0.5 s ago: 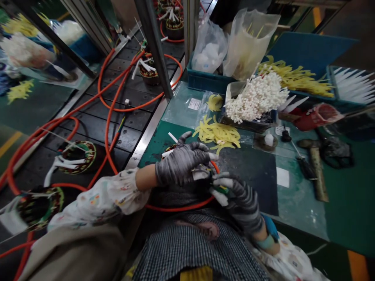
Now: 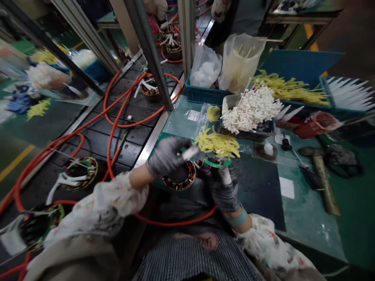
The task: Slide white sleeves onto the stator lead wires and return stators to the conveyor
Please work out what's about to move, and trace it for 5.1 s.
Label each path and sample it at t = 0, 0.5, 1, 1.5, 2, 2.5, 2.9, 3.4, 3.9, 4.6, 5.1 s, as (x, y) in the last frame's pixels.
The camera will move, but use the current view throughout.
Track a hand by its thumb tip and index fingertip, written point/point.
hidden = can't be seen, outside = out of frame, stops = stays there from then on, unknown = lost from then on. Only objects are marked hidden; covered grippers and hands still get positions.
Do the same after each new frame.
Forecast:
copper-wound stator with orange cable: (179, 173) (181, 174) (182, 175) (179, 171) (177, 168) (181, 182) (180, 184) (184, 183) (187, 186) (197, 178) (195, 175)
curved yellow insulation strip: hidden hidden (210, 155) (216, 168) (201, 169) (190, 170) (189, 171) hidden hidden hidden hidden
left hand: (195, 151)/(197, 150) (200, 133)/(202, 130) (190, 160)/(203, 154) (192, 184)/(205, 179) (183, 166)/(180, 157) (176, 187)/(171, 172) (172, 200)/(168, 173) (180, 201)/(171, 173) (187, 200)/(180, 171) (196, 195)/(190, 164) (194, 190)/(187, 159)
right hand: (213, 167)/(207, 161) (213, 167)/(201, 166) (210, 152)/(202, 153) (212, 167)/(207, 166) (172, 178)/(168, 172) (177, 201)/(169, 194) (175, 202)/(167, 196) (188, 192)/(190, 175) (190, 197)/(195, 167) (201, 191)/(196, 178) (194, 185)/(194, 168)

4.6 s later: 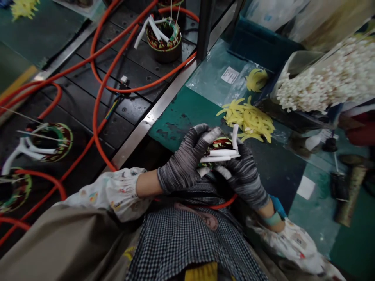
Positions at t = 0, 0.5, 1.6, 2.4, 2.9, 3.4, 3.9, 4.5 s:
copper-wound stator with orange cable: (219, 150) (217, 146) (204, 136) stops
white zip tie: hidden hidden hidden (212, 169) (207, 133) (209, 151) (210, 152) (220, 140)
left hand: (210, 166)/(222, 130) (208, 161)/(216, 123) (203, 151)/(209, 141) (206, 155)/(204, 148) (204, 153)/(208, 150) stops
right hand: (213, 164)/(212, 151) (208, 156)/(214, 138) (312, 119)/(316, 121) (229, 191)/(212, 185) (204, 141)/(203, 140) (208, 141)/(205, 140) (209, 143)/(205, 140) (205, 163)/(202, 163)

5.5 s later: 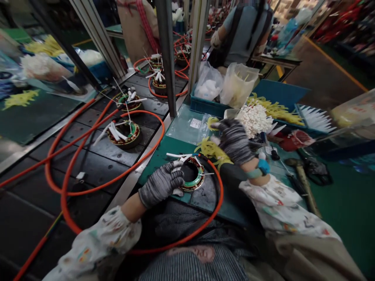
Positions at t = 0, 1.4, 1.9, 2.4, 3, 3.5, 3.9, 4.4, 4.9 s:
white zip tie: hidden (189, 190) (195, 195) (200, 200) (193, 173) (203, 162) (201, 164) (188, 180) (183, 190)
left hand: (183, 187)/(184, 186) (192, 191)/(188, 179) (192, 189)/(188, 182) (193, 190)/(189, 181) (191, 190)/(189, 181) (190, 189)/(186, 183) (192, 189)/(187, 181) (188, 191)/(187, 185) (178, 171)/(179, 163)
right hand: (208, 140)/(205, 130) (195, 197)/(193, 196) unknown

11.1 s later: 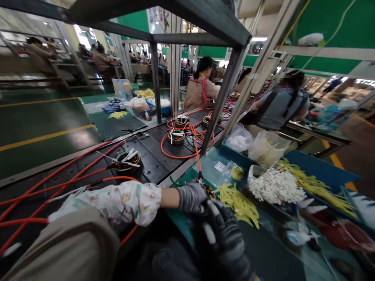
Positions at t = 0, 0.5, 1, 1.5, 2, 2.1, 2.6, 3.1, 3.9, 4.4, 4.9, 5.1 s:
copper-wound stator with orange cable: (202, 195) (206, 230) (204, 219) (202, 209) (201, 200) (197, 199) (198, 199) (207, 192) (208, 193) (211, 195) stops
right hand: (206, 223)/(205, 203) (192, 249)/(199, 216) (230, 211)/(226, 201) (203, 223)/(187, 214) unknown

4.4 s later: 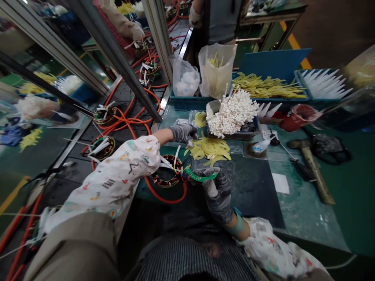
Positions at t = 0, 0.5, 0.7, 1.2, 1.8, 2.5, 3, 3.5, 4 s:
copper-wound stator with orange cable: (167, 172) (167, 173) (167, 173) (167, 172) (164, 175) (160, 174) (169, 175) (164, 184) (163, 187)
curved yellow insulation strip: hidden hidden hidden (188, 134) (198, 161) (177, 164) hidden hidden hidden
left hand: (191, 145)/(194, 141) (193, 149)/(196, 145) (193, 150)/(195, 148) (184, 134)/(187, 133) (179, 167)/(188, 163) (168, 168)/(169, 145) (173, 173)/(169, 161) (162, 185)/(151, 174) (160, 210)/(148, 177)
right hand: (203, 175)/(199, 175) (200, 173)/(198, 173) (201, 172)/(197, 172) (198, 160)/(199, 157) (197, 155)/(194, 156) (173, 164)/(167, 162) (163, 190)/(157, 185) (162, 203)/(155, 197) (163, 199)/(157, 195)

